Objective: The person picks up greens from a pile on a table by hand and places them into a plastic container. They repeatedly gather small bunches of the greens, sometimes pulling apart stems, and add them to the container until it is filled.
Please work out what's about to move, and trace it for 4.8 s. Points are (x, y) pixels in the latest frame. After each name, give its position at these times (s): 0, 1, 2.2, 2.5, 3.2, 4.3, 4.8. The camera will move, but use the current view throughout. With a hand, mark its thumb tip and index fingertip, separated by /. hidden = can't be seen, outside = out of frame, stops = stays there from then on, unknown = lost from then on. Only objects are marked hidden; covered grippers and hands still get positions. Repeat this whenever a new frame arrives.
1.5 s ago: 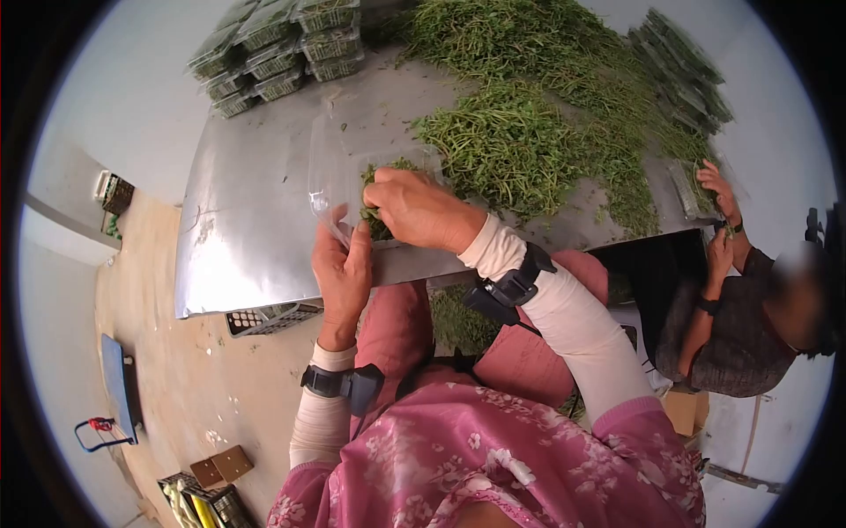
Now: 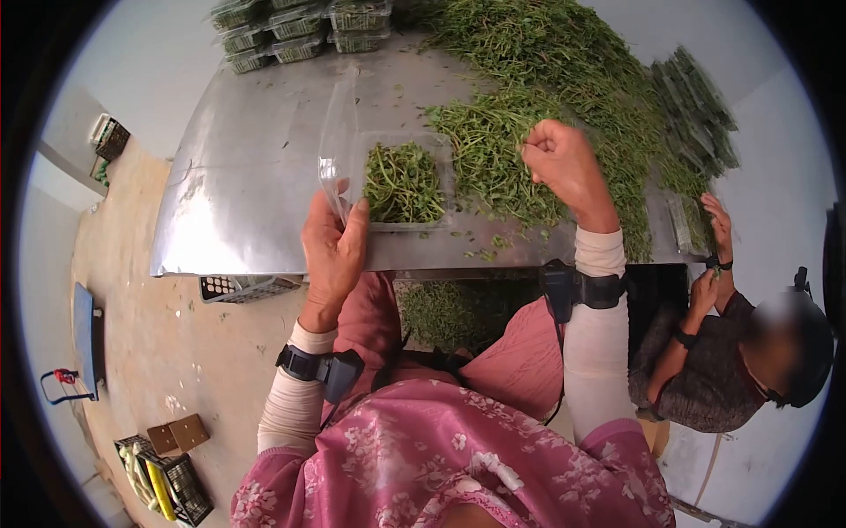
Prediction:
clear plastic clamshell container: (391, 180) (377, 181) (396, 178) (394, 177) (393, 179) (379, 172) (375, 171)
small bunch of green stems: (524, 149) (388, 167) hidden hidden hidden hidden hidden
small bunch of green stems: hidden hidden (516, 153) (508, 158) (518, 127) (390, 171) (387, 172)
right hand: (521, 148)/(524, 149) (399, 176)/(395, 159) (531, 153)/(527, 140) (521, 165)/(517, 159) (524, 110)/(521, 115) (401, 185)/(396, 181) (401, 179)/(391, 172)

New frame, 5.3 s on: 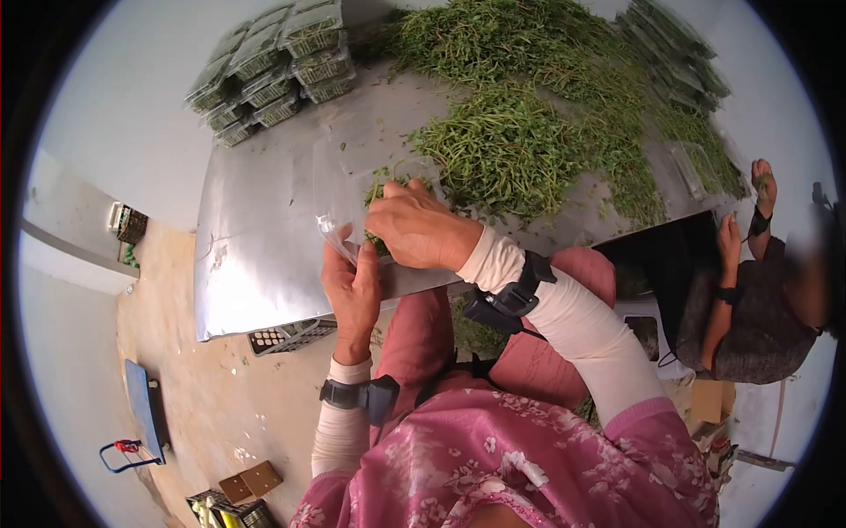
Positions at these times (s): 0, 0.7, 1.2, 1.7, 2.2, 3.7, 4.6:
small bunch of green stems: hidden (454, 143) (456, 144) (476, 124) (417, 158) (395, 175) (383, 200)
right hand: (389, 237)/(385, 235) (464, 163)/(445, 162) (469, 141)/(460, 138) (481, 111)/(479, 108) (423, 155)/(423, 160) (395, 163)/(399, 172) (392, 223)/(397, 208)

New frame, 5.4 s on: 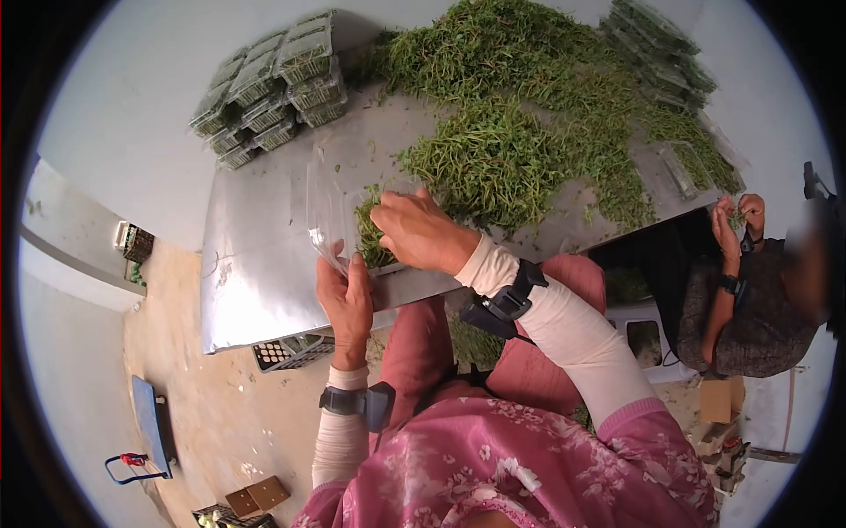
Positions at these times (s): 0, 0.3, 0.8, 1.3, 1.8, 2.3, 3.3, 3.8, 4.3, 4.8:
clear plastic clamshell container: (368, 224) (368, 224) (375, 226) (377, 228) (381, 226) (381, 225) (377, 234) (393, 227) stops
right hand: (388, 239)/(386, 228) (392, 226)/(383, 221) (415, 196)/(412, 193) (424, 205)/(417, 200) (425, 217)/(421, 211) (432, 220)/(425, 215) (419, 209)/(413, 205) (437, 222)/(433, 213) (453, 218)/(439, 205) (448, 220)/(437, 204)

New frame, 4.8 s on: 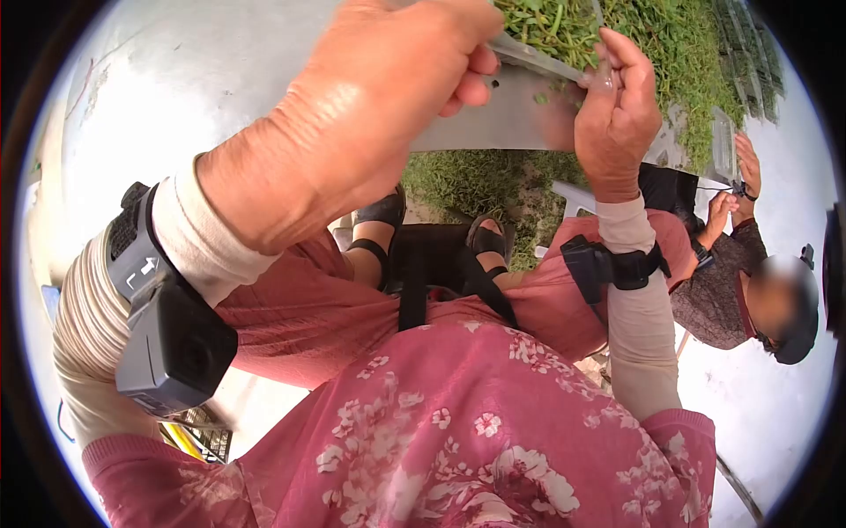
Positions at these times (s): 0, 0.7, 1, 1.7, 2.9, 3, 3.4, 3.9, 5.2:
clear plastic clamshell container: (542, 26) (543, 25) (551, 17) outside outside outside outside outside outside
left hand: (485, 8)/(484, 29) (469, 27)/(469, 41) (510, 19)/(485, 46) (492, 2)/(473, 27) outside outside outside outside outside
right hand: (606, 64)/(604, 34) (605, 72)/(607, 34) (600, 71)/(615, 35) (599, 68)/(617, 32) outside outside outside outside unknown

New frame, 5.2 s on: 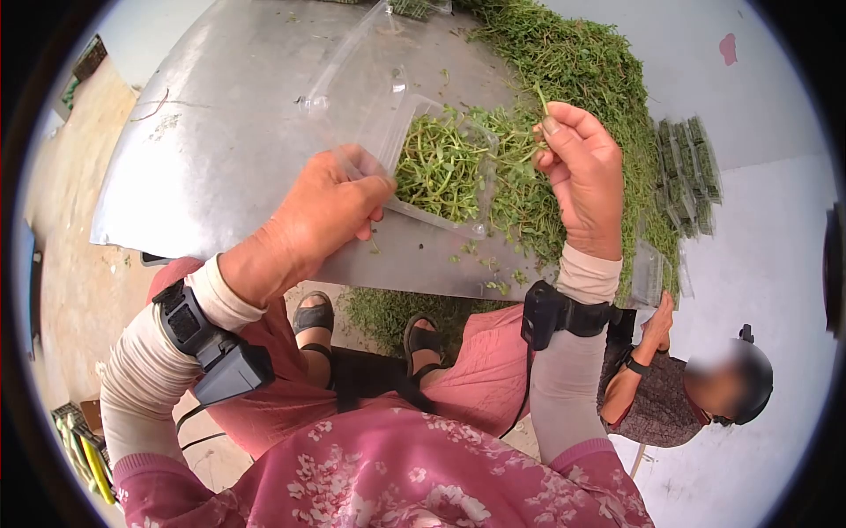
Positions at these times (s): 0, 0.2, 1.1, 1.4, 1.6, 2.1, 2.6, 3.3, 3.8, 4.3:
clear plastic clamshell container: (420, 158) (421, 158) (422, 155) (430, 156) (423, 157) (398, 143) (397, 145) (413, 147) (414, 142) (403, 141)
leafy green sprig: (531, 143) (497, 149) (439, 173) hidden hidden hidden hidden hidden hidden hidden
small bunch of leafy greens: hidden hidden hidden hidden (515, 144) (497, 141) (515, 147) (532, 161) hidden hidden
right hand: (549, 121)/(545, 108) (524, 126)/(516, 110) (448, 182)/(451, 173) (539, 141)/(539, 132) (538, 140)/(543, 132) (500, 147)/(506, 132) (533, 155)/(534, 152) (548, 158)/(550, 161) (509, 176)/(511, 155) (523, 156)/(525, 152)

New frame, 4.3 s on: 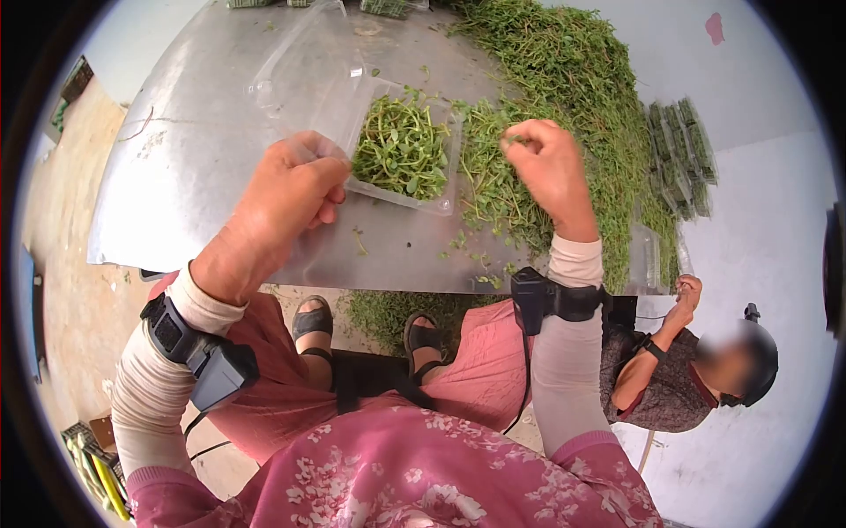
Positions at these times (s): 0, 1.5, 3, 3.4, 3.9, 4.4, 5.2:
clear plastic clamshell container: (381, 139) (377, 140) (366, 144) (374, 146) (382, 144) (389, 143) (396, 130)
tangled bunch of leafy stems: (500, 148) (411, 139) (415, 147) (428, 145) (438, 138) (444, 138) (467, 113)
left hand: (345, 162)/(343, 171) (356, 172)/(351, 175) (335, 167)/(329, 161) (335, 163)/(322, 145) (312, 125)/(280, 92) (327, 135)/(330, 56) (396, 227)/(408, 179)
right hand: (507, 145)/(509, 141) (424, 134)/(423, 128) (437, 151)/(440, 138) (460, 130)/(468, 127) (479, 126)/(478, 119) (480, 133)/(477, 124) (516, 110)/(514, 101)

